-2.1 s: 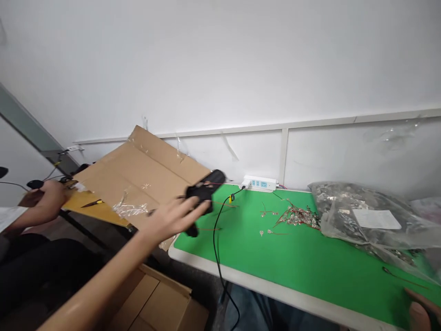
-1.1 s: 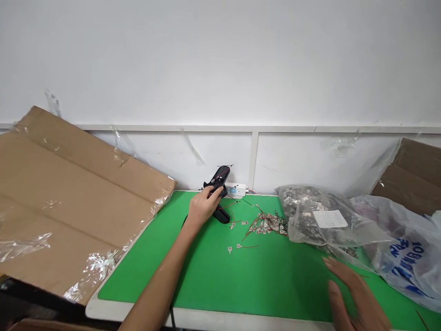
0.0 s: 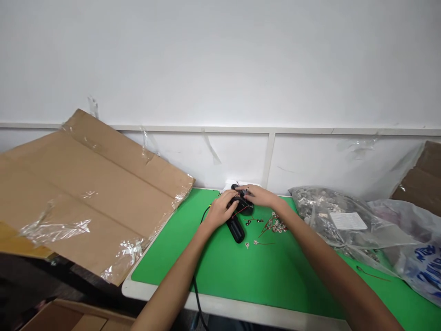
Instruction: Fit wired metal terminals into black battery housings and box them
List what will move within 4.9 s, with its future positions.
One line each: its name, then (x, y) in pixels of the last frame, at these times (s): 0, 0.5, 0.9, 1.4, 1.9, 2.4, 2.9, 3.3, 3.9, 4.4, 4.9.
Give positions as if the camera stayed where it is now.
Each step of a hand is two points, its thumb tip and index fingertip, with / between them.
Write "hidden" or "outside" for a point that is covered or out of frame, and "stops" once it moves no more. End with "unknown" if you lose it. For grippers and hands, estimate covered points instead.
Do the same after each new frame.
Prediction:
black battery housing: hidden (236, 199) (260, 189) (284, 206) (268, 202) (266, 199) (269, 200) (249, 190) (249, 194) (257, 199) (263, 201)
left hand: (236, 202)/(240, 197) (230, 211)/(230, 209) (227, 203)/(229, 198) (273, 215)/(270, 189) (269, 197)/(267, 198) (273, 203)/(266, 198) (275, 205)/(274, 204) (251, 192)/(251, 189) (249, 189)/(255, 195) (263, 196)/(259, 198) (268, 212)/(256, 197)
right hand: (246, 198)/(235, 192) (242, 200)/(231, 192) (262, 188)/(261, 176) (280, 202)/(275, 197) (275, 211)/(272, 218) (274, 212)/(275, 219) (270, 221)/(273, 218) (278, 221)/(275, 217) (278, 221)/(274, 220) (283, 227)/(282, 228) (282, 221)/(284, 224)

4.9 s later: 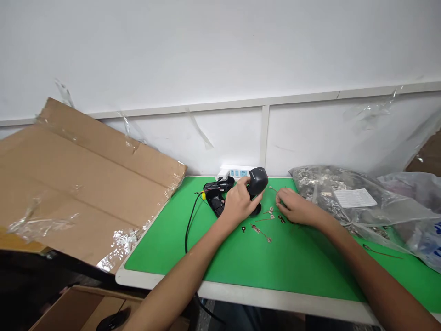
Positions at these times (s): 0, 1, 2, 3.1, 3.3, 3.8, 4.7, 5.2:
black battery housing: (257, 183) (275, 199) (269, 200) (271, 205) (270, 204) (266, 199) stops
metal terminal with red wire: (278, 193) (287, 177) (276, 188) (273, 194) (272, 194) (265, 197) stops
left hand: (262, 194)/(249, 179) (265, 192)/(282, 193) (266, 193)/(278, 192) (267, 195)/(282, 199) (268, 196)/(281, 201) (264, 196)/(273, 200) (262, 190)/(271, 201) (263, 191)/(268, 199)
right hand: (279, 203)/(281, 206) (288, 179)/(286, 175) (280, 186)/(282, 184) (278, 190)/(280, 187) (277, 190)/(279, 188) (269, 198)/(267, 196) (270, 201)/(268, 201) (271, 203)/(267, 203)

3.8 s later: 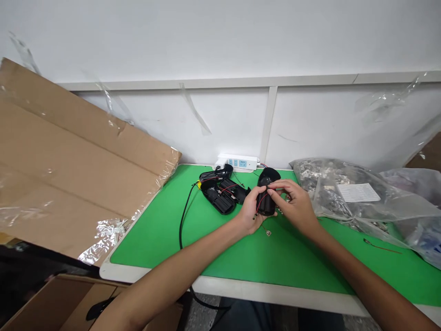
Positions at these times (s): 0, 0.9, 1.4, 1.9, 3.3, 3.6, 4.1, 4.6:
black battery housing: (267, 191) (269, 192) (271, 192) (273, 189) (280, 195) (281, 195) (275, 187) (287, 183)
metal terminal with red wire: (267, 189) (267, 192) (268, 192) (268, 190) (274, 204) (275, 204) hidden hidden
left hand: (265, 188)/(274, 192) (264, 182)/(272, 193) (265, 183)/(270, 192) (268, 180)/(271, 178) (273, 205)/(276, 182) (273, 205)/(276, 185) (271, 183)/(274, 182) (277, 188)/(271, 170)
right hand: (271, 191)/(269, 188) (273, 193)/(270, 194) (273, 196)/(269, 195) (275, 193)/(272, 188) (277, 205)/(286, 176) (278, 204)/(286, 177) (278, 190)/(288, 170) (290, 178)/(289, 181)

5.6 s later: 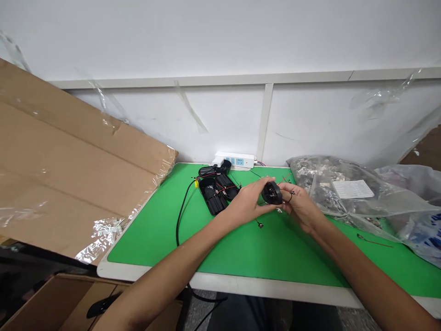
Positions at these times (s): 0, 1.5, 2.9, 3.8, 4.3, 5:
black battery housing: (271, 193) (265, 185) (272, 191) (263, 194) (263, 198) (266, 192)
left hand: (280, 209)/(277, 181) (268, 197)/(272, 173) (278, 206)/(278, 177) (269, 182)/(273, 185) (267, 185)/(277, 193) (271, 195)/(266, 180)
right hand: (273, 190)/(273, 193) (290, 178)/(285, 171) (274, 188)/(275, 192) (271, 192)/(269, 180) (269, 194)/(266, 182) (279, 190)/(266, 182)

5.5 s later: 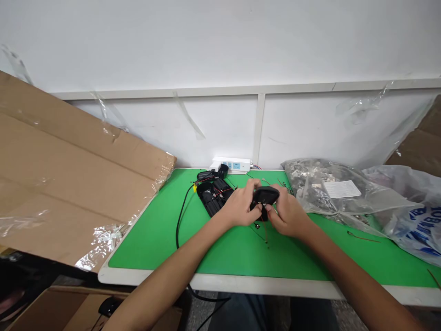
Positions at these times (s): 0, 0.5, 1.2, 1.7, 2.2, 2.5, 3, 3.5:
black battery housing: (264, 200) (272, 215) (269, 215) (269, 212) (270, 210) (269, 206) (273, 205) (269, 208)
left hand: (261, 207)/(261, 189) (266, 225)/(273, 208) (270, 227)/(265, 215) (273, 226)/(266, 211) (273, 223)/(268, 211) (274, 218)/(269, 206) (266, 213)/(267, 204) (264, 215)/(260, 209)
right hand: (268, 206)/(267, 196) (274, 219)/(274, 210) (270, 222)/(273, 216) (274, 222)/(269, 209) (271, 219)/(267, 205) (271, 215)/(269, 204) (277, 209)/(270, 194) (267, 214)/(258, 195)

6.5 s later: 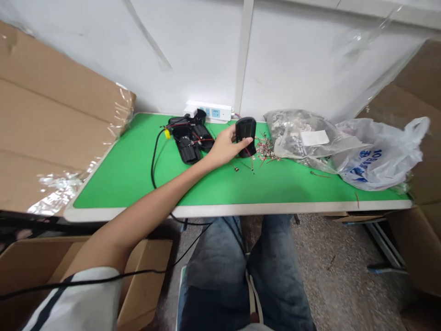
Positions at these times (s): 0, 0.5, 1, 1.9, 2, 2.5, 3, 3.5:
black battery housing: (245, 136) (238, 129) (237, 126) (245, 134) (245, 134) (243, 136) (251, 150) (256, 152)
wired metal terminal: hidden hidden hidden (259, 146) (260, 146) (257, 143) (262, 136) hidden
left hand: (253, 139)/(248, 128) (246, 133)/(242, 123) (239, 132)/(240, 118) (236, 139)/(245, 127) (236, 139)/(245, 127) (238, 142)/(246, 129) (246, 150)/(259, 141) (246, 154)/(262, 141)

